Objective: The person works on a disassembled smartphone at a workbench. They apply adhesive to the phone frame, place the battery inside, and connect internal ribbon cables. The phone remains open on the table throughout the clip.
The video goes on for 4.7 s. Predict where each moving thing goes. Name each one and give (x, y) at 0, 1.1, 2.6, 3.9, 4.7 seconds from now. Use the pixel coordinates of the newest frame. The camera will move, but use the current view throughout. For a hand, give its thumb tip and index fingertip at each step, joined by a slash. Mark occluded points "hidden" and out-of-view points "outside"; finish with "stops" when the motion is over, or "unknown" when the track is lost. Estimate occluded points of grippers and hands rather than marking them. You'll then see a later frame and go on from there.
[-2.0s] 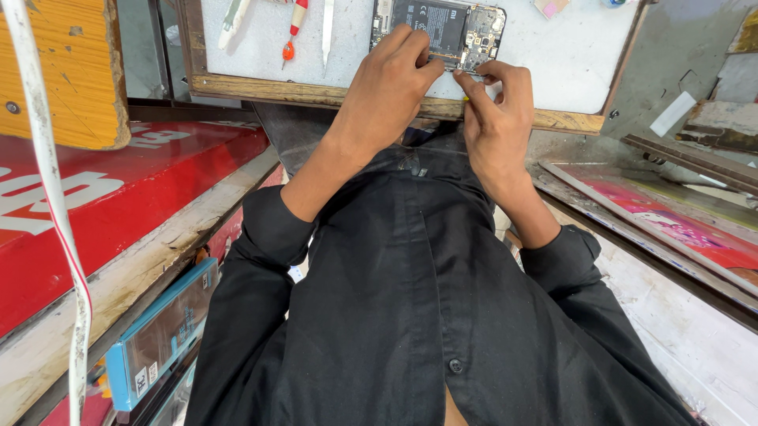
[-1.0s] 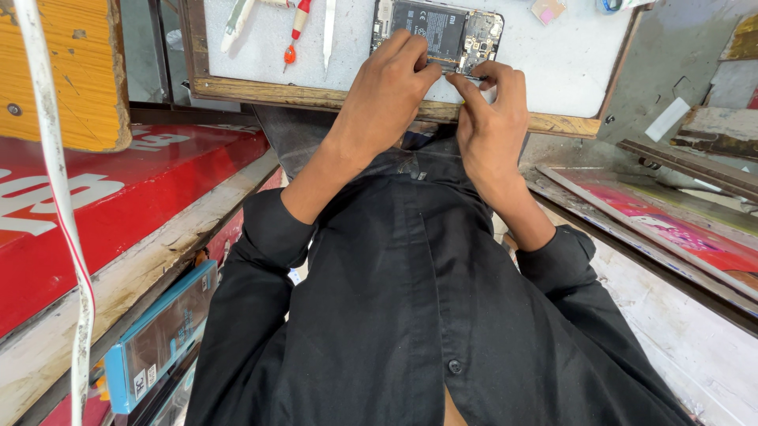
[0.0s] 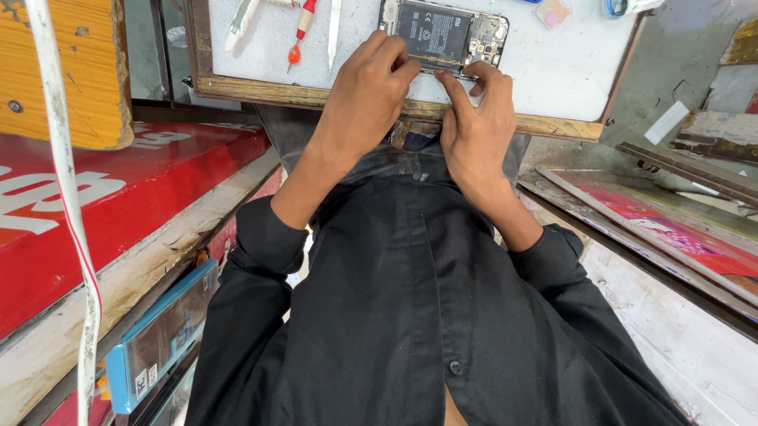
opened smartphone with black battery: (442, 39) hidden (472, 59) (459, 80) (462, 80)
left hand: (401, 78)/(415, 67) (379, 77)/(378, 63) (440, 69)/(434, 28) (426, 57)/(426, 35) (428, 63)/(425, 36)

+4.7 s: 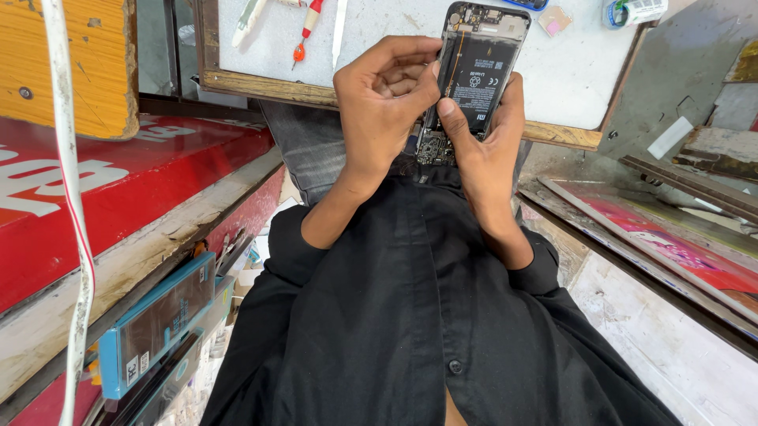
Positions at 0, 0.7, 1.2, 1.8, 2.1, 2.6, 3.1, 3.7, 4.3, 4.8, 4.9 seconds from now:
opened smartphone with black battery: (471, 85) (471, 94) (472, 100) (477, 103) (473, 101) (476, 85) (473, 82) (463, 90) (462, 88) (456, 94) (455, 93)
left hand: (438, 68)/(437, 41) (436, 67)/(432, 54) (439, 65)/(433, 61) (440, 64)/(437, 54) (439, 68)/(436, 36) (454, 47)/(450, 30) (461, 41)/(471, 14) (450, 40)/(460, 31) (443, 58)/(456, 46) (443, 87)/(452, 72) (442, 72)/(446, 49)
right hand: (442, 100)/(470, 74) (439, 110)/(469, 81) (440, 116)/(472, 88) (444, 121)/(478, 84) (441, 121)/(475, 83) (461, 65)/(493, 31) (456, 60)/(506, 25) (442, 68)/(483, 39) (460, 59)/(473, 43) (474, 50)/(467, 52) (471, 51)/(467, 51)

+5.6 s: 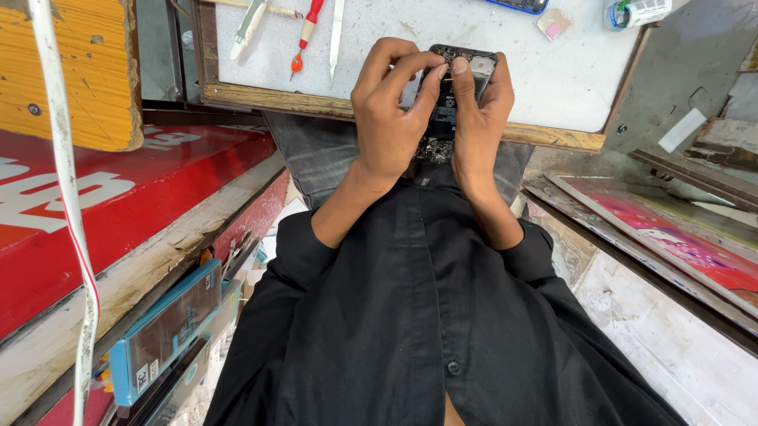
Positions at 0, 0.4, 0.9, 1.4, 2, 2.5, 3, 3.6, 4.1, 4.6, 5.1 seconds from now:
left hand: (444, 66)/(437, 57) (437, 67)/(432, 56) (433, 68)/(430, 55) (431, 74)/(430, 58) (429, 84)/(434, 71) (423, 78)/(432, 64) (430, 73)/(428, 58) (435, 79)/(433, 63) stops
right hand: (461, 63)/(459, 61) (454, 68)/(455, 61) (454, 67)/(458, 60) (445, 66)/(457, 55) (448, 69)/(452, 74) (446, 71)/(450, 75) (442, 77)/(480, 36) (448, 73)/(464, 57) (448, 72)/(463, 60) stops

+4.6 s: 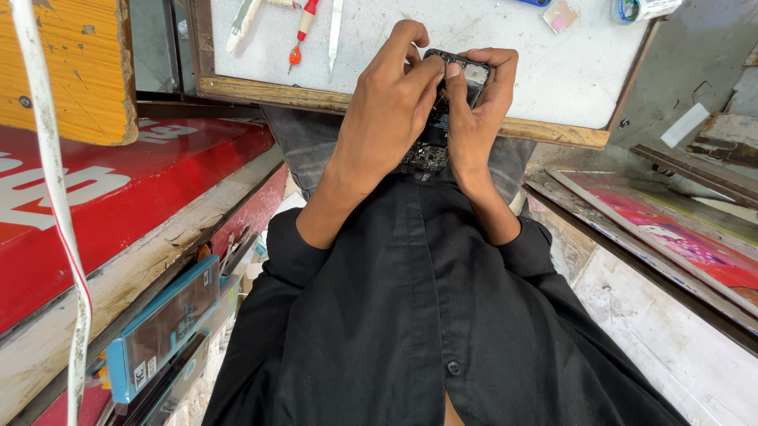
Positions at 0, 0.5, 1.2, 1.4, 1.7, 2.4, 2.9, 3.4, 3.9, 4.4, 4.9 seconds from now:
left hand: (441, 74)/(437, 64) (442, 76)/(441, 60) (443, 65)/(442, 47) (443, 66)/(442, 49) (445, 66)/(444, 48) (423, 88)/(428, 60) (426, 86)/(429, 69) (434, 77)/(435, 74) (440, 71)/(444, 49) (435, 63)/(439, 44) (433, 60)/(436, 61)
right hand: (453, 66)/(470, 57) (455, 66)/(472, 60) (453, 72)/(473, 65) (452, 72)/(472, 65) (452, 75)/(473, 67) (466, 59)/(473, 46) (467, 60)/(474, 49) (472, 63)/(480, 51) (466, 67)/(479, 51) (438, 81)/(454, 71) (443, 84)/(457, 83)

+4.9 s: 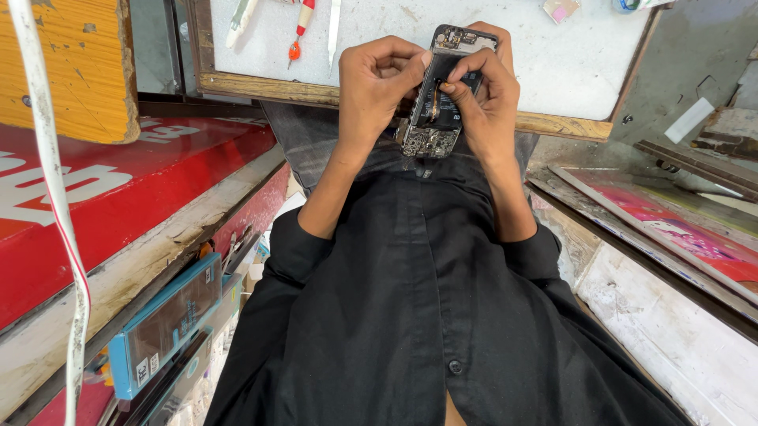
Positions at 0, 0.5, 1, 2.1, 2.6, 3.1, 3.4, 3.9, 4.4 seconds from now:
left hand: (428, 56)/(431, 57) (423, 53)/(429, 36) (423, 56)/(428, 33) (423, 51)/(428, 44) (423, 45)/(428, 39) (422, 51)/(428, 42) (421, 51)/(426, 44) (425, 52)/(431, 43) (430, 51)/(436, 44)
right hand: (439, 80)/(453, 78) (438, 81)/(454, 82) (435, 88)/(450, 86) (428, 103)/(442, 95) (435, 142)/(443, 123) (439, 65)/(452, 52) (435, 63)/(440, 53) (434, 65)/(436, 53) (435, 69)/(443, 62)

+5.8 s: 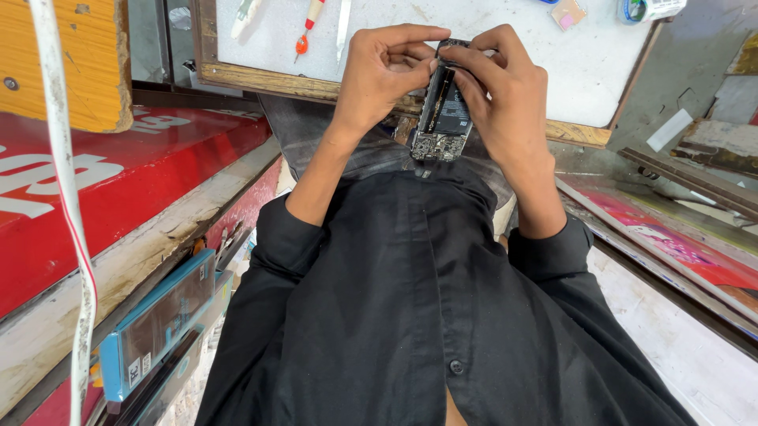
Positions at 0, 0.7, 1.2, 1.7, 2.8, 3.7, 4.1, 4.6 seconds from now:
opened smartphone with black battery: (451, 99) (449, 98) (449, 98) (449, 98) (456, 97) (446, 80) stops
left hand: (443, 60)/(454, 24) (443, 57)/(454, 23) (441, 58)/(451, 25) (439, 60)/(449, 27) (442, 63)/(456, 31) (449, 65)/(473, 27) (453, 55)/(462, 41) (460, 53)/(460, 48)
right hand: (455, 70)/(450, 51) (450, 65)/(458, 54) (453, 72)/(466, 61) (460, 70)/(474, 63) (473, 54)/(469, 38) (483, 48)/(481, 34) (476, 49)/(473, 34) (476, 52)/(473, 35)

